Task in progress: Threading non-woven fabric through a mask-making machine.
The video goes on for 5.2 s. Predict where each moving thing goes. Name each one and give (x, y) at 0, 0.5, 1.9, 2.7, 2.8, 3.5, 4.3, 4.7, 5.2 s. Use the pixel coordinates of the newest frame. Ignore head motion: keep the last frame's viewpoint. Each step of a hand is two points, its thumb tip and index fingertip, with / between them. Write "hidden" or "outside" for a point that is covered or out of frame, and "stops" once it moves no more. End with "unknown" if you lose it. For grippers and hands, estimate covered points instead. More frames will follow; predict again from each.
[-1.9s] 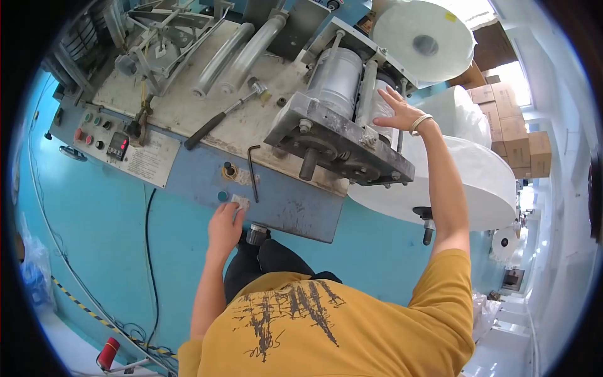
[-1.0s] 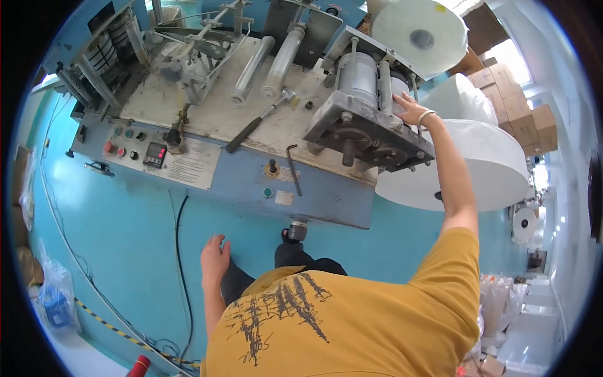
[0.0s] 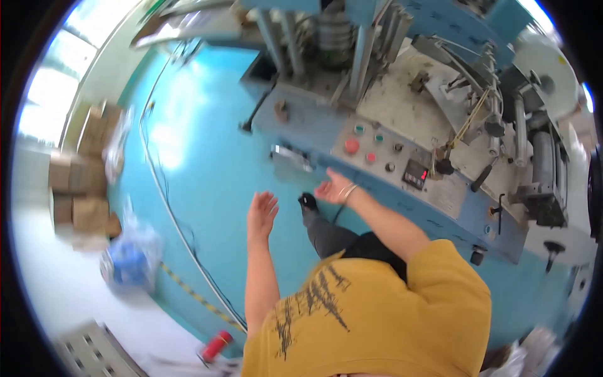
chrome handwheel: (292, 157) (277, 165) (284, 169) (290, 176) (292, 177) (285, 170) (287, 167) (283, 165) (291, 174)
left hand: (256, 194)/(267, 193) (261, 154)/(271, 158) (280, 156)/(283, 163) (274, 158)/(281, 161) (274, 158)/(284, 163) (273, 155)/(278, 159) (270, 157)/(275, 164) (275, 151)/(282, 158) (279, 155)/(283, 158)
right hand: (327, 170)/(319, 182) (293, 166)/(287, 163) (309, 169)/(298, 167) (311, 176)/(309, 170) (316, 179)/(308, 174) (310, 171)/(301, 173) (317, 174)/(301, 166) (309, 166)/(306, 170) (304, 171)/(301, 171)

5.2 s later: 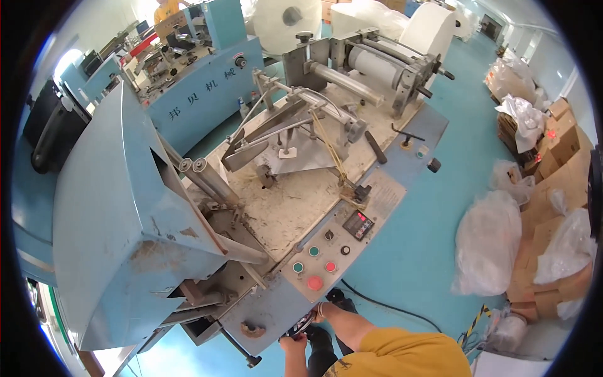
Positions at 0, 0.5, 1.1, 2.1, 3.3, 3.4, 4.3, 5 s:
chrome handwheel: (301, 324) (297, 323) hidden (355, 282) hidden hidden hidden hidden
white non-woven fabric strip: (375, 66) (375, 66) (375, 66) (368, 64) (356, 85) (360, 86) (349, 84) (362, 80)
left hand: (281, 331)/(286, 329) (286, 329)/(288, 326) (412, 204)/(406, 201) (377, 69)/(365, 74) (357, 91)/(351, 92) (359, 91)/(354, 92) (355, 87)/(354, 93) (357, 78)/(349, 80)
right hand: (300, 308)/(300, 311) (375, 283)/(377, 286) (398, 263)/(398, 269) (450, 226)/(448, 230) (441, 233)/(441, 236) (441, 235)/(440, 237) (449, 230)/(447, 233) (450, 225)/(448, 228)

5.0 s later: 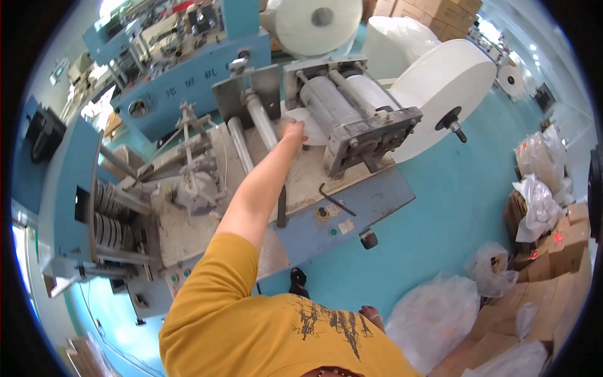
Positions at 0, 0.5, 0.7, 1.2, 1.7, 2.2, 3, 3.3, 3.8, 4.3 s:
right hand: (363, 306)/(362, 307) (359, 306)/(357, 306) (359, 307)/(358, 307) (360, 309)/(357, 310) (358, 310)/(356, 311) (349, 317)/(350, 316) (360, 308)/(359, 309) stops

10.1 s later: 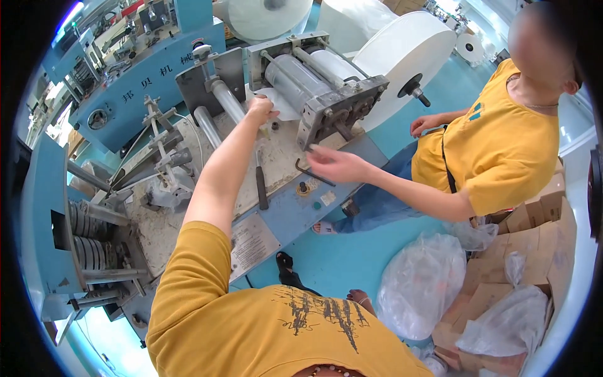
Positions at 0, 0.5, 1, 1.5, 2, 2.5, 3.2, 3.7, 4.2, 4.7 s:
white non-woven fabric strip: (273, 103) (269, 98) (249, 106) (223, 118) stops
left hand: (272, 105)/(269, 97) (273, 106)/(273, 102) (262, 137)/(265, 133) (185, 341)/(191, 339) (175, 321)/(181, 317) (174, 325)/(176, 323) (176, 323)/(178, 320) (175, 331)/(175, 329) (173, 332)/(179, 330) (174, 323)/(178, 322)
right hand: (348, 293)/(348, 292) (347, 297)/(345, 299) (337, 298)/(335, 294) (224, 294)/(229, 303) (189, 319)/(192, 319) (210, 315)/(210, 317) (200, 320)/(203, 315) (208, 311)/(204, 312) (191, 318)/(188, 324) (197, 316)/(201, 317)

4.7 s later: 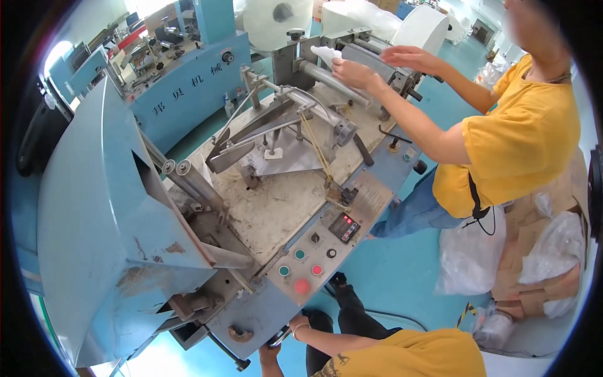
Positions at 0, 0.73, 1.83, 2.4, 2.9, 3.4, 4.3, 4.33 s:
chrome handwheel: (281, 335) (281, 331) (289, 326) (287, 317) (280, 329) (291, 324) (284, 332) (284, 329)
left hand: (261, 332)/(266, 329) (258, 340)/(262, 334) (276, 333)/(280, 329) (269, 327)/(273, 325) (260, 337)/(265, 333) (274, 336)/(280, 332) (260, 337)/(262, 332) (262, 337)/(263, 331)
right hand: (290, 315)/(294, 316) (294, 310)/(289, 318) (292, 308)/(290, 309) (297, 315)/(299, 317) (287, 319)/(288, 320) (297, 305)/(295, 309) (291, 308)/(287, 307) (292, 307)/(287, 306)

